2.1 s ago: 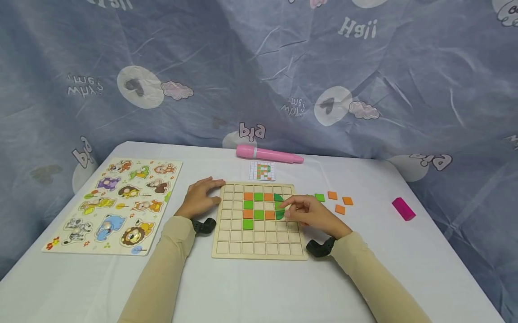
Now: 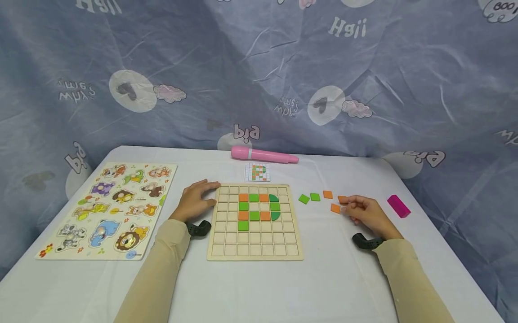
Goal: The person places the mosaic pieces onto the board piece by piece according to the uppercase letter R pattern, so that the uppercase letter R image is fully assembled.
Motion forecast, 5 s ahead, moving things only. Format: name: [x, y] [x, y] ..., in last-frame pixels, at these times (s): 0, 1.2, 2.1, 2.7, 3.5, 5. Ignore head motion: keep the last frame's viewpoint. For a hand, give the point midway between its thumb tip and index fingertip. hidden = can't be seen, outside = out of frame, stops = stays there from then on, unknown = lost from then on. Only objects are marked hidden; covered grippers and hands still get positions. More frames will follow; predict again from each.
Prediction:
orange square tile: [335, 208] [320, 209] [283, 220] [262, 223] [255, 225] [255, 226]
right hand: [348, 206] [331, 211] [293, 221] [272, 225] [265, 227] [322, 183]

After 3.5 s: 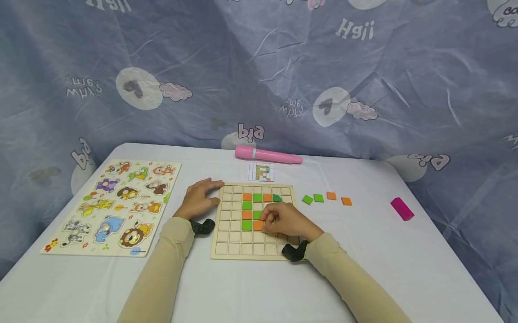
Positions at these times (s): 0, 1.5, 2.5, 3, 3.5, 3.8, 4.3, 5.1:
orange square tile: [346, 201] [346, 201] [346, 201] [346, 201] [347, 200] [348, 197] [332, 193] [294, 199]
right hand: [269, 227] [327, 184] [361, 193] [357, 201] [357, 203] [357, 199] [341, 196] [305, 200]

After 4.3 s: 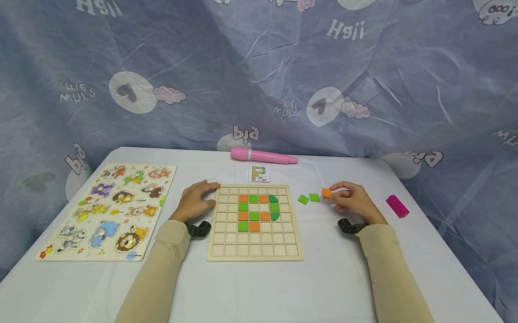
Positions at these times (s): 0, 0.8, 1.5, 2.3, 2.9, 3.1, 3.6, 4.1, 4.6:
orange square tile: [327, 192] [289, 199] [265, 211] [251, 235] [243, 237] stops
right hand: [336, 195] [300, 200] [276, 212] [260, 236] [256, 239] [255, 239] [254, 236] [280, 208] [312, 192]

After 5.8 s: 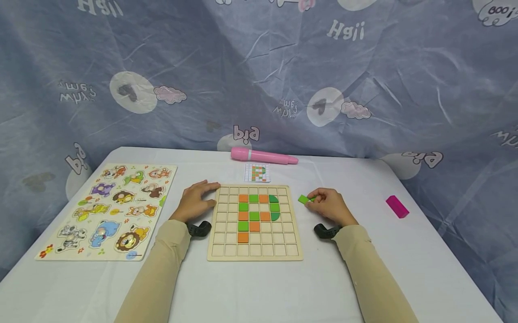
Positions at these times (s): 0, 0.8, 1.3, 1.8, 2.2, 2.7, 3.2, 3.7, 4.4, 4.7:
green square tile: [303, 199] [294, 196] [277, 207] [263, 220] [255, 235] [247, 248] [243, 250] stops
right hand: [313, 202] [305, 199] [289, 208] [274, 222] [267, 235] [261, 249] [255, 251] [254, 251] [285, 207] [305, 193]

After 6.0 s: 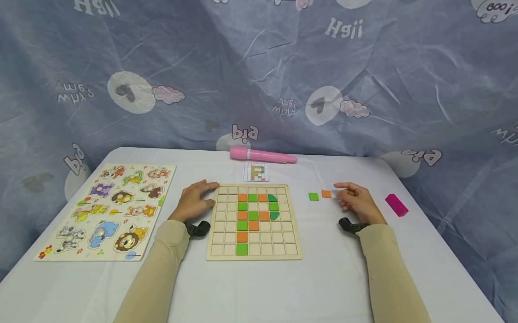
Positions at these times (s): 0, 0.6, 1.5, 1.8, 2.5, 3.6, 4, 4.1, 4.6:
orange square tile: [326, 194] [326, 194] [322, 202] [316, 210] [296, 230] [279, 248] stops
right hand: [340, 191] [336, 195] [331, 204] [325, 213] [306, 234] [290, 251] [290, 249] [289, 244] [301, 205]

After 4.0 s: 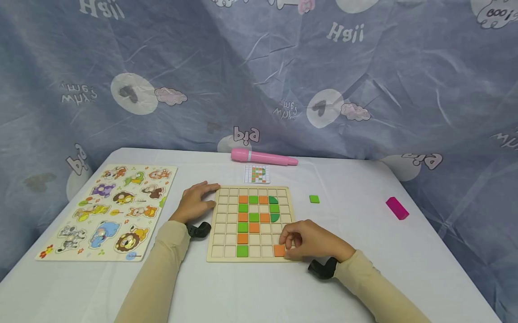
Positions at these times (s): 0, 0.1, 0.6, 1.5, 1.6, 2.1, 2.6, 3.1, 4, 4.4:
green square tile: [314, 199] [314, 199] [314, 199] [314, 199] [314, 199] [314, 198] [314, 200] [305, 204] [280, 218] [275, 228]
right hand: [290, 250] [290, 245] [302, 207] [325, 195] [325, 195] [324, 199] [324, 202] [316, 205] [291, 221] [286, 229]

